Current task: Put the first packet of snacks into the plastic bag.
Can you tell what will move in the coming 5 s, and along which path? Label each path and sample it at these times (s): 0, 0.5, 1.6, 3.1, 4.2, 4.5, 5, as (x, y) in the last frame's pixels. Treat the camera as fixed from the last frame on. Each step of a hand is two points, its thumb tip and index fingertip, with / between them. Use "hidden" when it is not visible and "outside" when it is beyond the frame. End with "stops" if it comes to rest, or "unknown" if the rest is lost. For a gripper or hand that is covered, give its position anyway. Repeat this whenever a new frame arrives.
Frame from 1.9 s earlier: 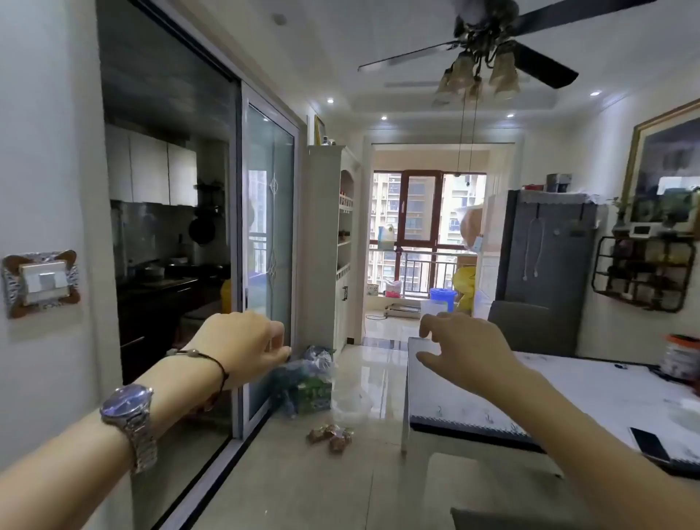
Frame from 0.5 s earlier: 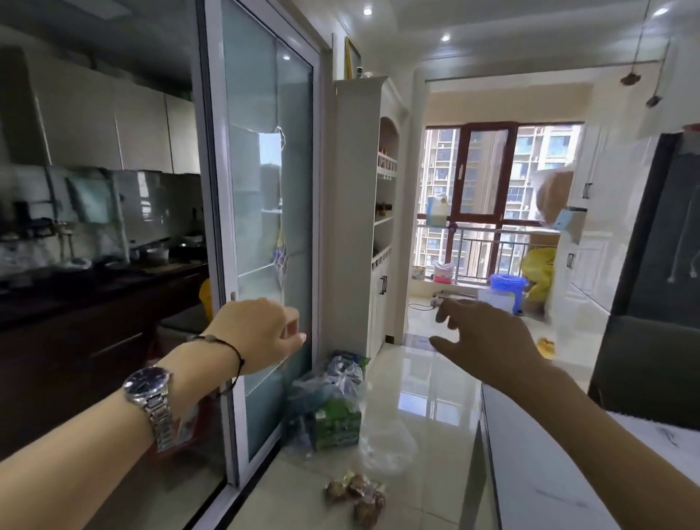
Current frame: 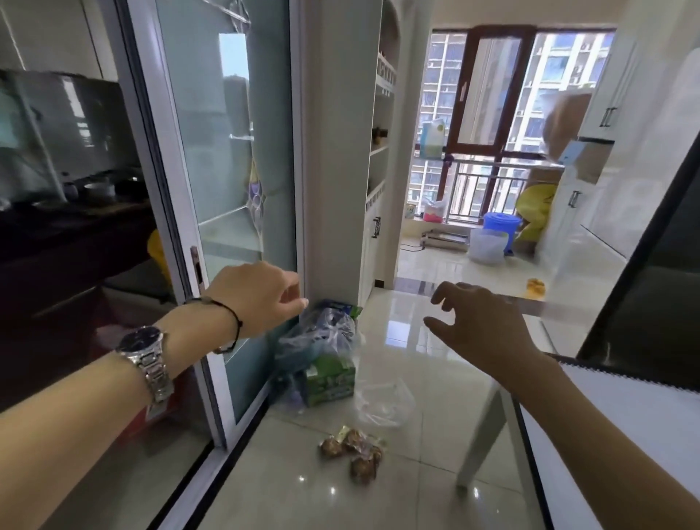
clear snack packet with gold header: (352, 438) (352, 438) (352, 438) (352, 438) (360, 440) (361, 433) (368, 414)
left hand: (313, 292)/(294, 292) (355, 272)/(344, 273) (371, 281)/(366, 284) (381, 409)/(376, 411) (354, 445)/(364, 427) (359, 440)/(363, 422) (370, 423)/(369, 404)
right hand: (422, 314)/(431, 296) (416, 286)/(423, 277) (402, 288)/(406, 285) (387, 409)/(387, 404) (376, 423)/(375, 418) (380, 419)/(378, 415) (394, 408)/(395, 399)

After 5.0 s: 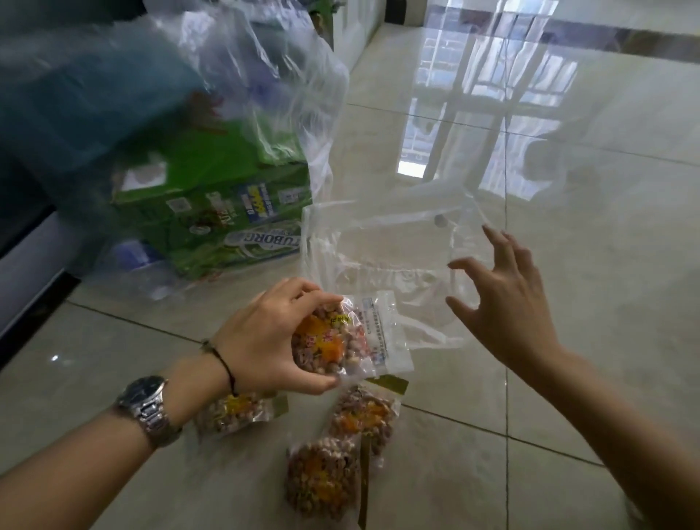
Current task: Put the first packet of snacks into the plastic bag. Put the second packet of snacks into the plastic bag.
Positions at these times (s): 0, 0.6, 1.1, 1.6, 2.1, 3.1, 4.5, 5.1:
clear snack packet with gold header: (339, 339) (396, 261) (432, 270) (427, 283) (405, 290) (392, 294) stops
clear snack packet with gold header: (324, 480) (324, 480) (324, 480) (324, 480) (324, 480) (324, 480) (347, 471) (380, 315)
left hand: (342, 384)/(347, 296) (405, 291)/(395, 227) (433, 294)/(436, 239) (426, 304)/(426, 257) (403, 306)/(404, 264) (376, 355)/(373, 322) (349, 523)/(359, 425) (398, 364)/(371, 278)
right hand: (447, 304)/(453, 272) (478, 291)/(493, 242) (513, 294)/(511, 240) (508, 299)/(511, 245) (503, 298)/(510, 246) (478, 321)/(491, 271) (463, 355)/(473, 297) (490, 316)/(506, 263)

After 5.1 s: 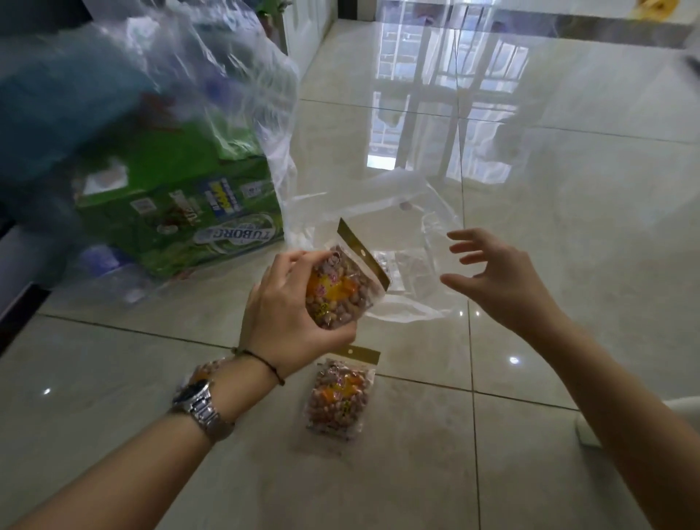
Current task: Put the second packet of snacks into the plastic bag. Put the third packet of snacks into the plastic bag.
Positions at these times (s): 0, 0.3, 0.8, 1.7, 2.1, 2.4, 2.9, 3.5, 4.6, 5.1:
clear snack packet with gold header: (340, 286) (360, 250) (383, 242) (409, 206) (398, 233) (402, 242) (411, 250) (427, 260) (409, 264) (409, 264)
left hand: (357, 325)/(328, 253) (373, 280)/(348, 224) (389, 271)/(375, 221) (416, 237)/(400, 181) (402, 263)/(390, 210) (404, 267)/(396, 219) (414, 271)/(406, 232) (434, 278)/(423, 243) (370, 270)/(372, 263) (306, 373)/(311, 354)
right hand: (438, 278)/(449, 231) (432, 274)/(445, 230) (427, 270)/(449, 229) (430, 284)/(468, 220) (461, 271)/(479, 221) (462, 267)/(484, 221) (459, 273)/(478, 224) (461, 274)/(480, 223) (437, 283)/(444, 249) (367, 380)/(373, 350)

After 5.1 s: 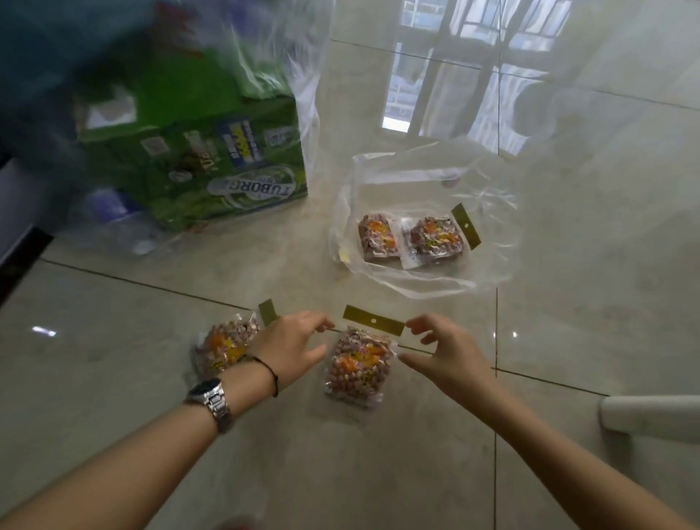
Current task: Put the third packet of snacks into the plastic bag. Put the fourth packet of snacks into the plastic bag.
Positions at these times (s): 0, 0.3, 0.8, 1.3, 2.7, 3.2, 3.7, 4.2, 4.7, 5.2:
clear snack packet with gold header: (361, 363) (361, 363) (360, 361) (357, 361) (437, 219) (402, 223) (389, 223) stops
left hand: (329, 341)/(335, 321) (350, 365)/(353, 328) (348, 366)/(353, 325) (345, 366)/(348, 325) (369, 219)/(370, 178) (351, 214)/(367, 180) (355, 220)/(367, 181) (354, 220)/(367, 181) (315, 270)/(317, 221) (252, 376)/(234, 310)
right hand: (396, 353)/(403, 322) (380, 375)/(389, 338) (376, 378)/(384, 333) (367, 374)/(372, 337) (447, 222)/(458, 193) (405, 225)/(420, 202) (397, 227)/(408, 204) (400, 225)/(416, 205) (394, 251)/(399, 224) (322, 319)/(317, 290)

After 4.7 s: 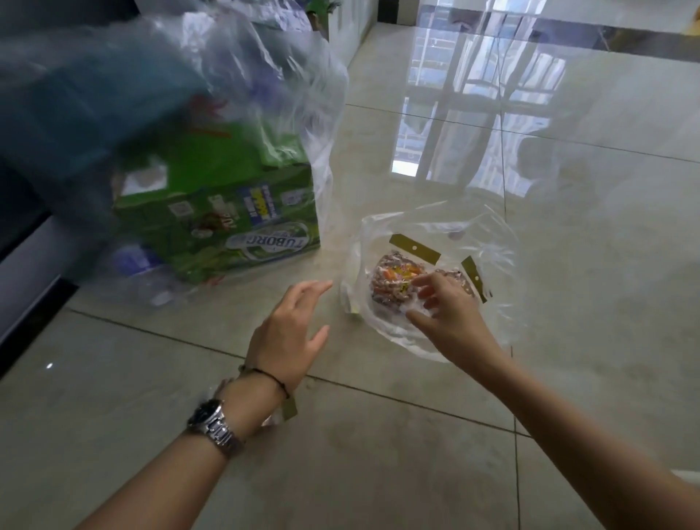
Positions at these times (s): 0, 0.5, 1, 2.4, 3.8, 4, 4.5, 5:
clear snack packet with gold header: (273, 410) (244, 402) (247, 401) (449, 260) (489, 272) (485, 273) stops
left hand: (327, 326)/(330, 279) (260, 436)/(246, 363) (249, 435)/(246, 366) (442, 297)/(426, 228) (488, 294)/(476, 247) (481, 294)/(468, 251) (481, 303)/(461, 253) (475, 285)/(459, 246)
right hand: (405, 309)/(409, 282) (332, 377)/(329, 346) (328, 382)/(324, 352) (482, 305)/(477, 295) (504, 297)/(521, 261) (508, 298)/(526, 262) (511, 297)/(528, 259) (518, 294)/(534, 258)

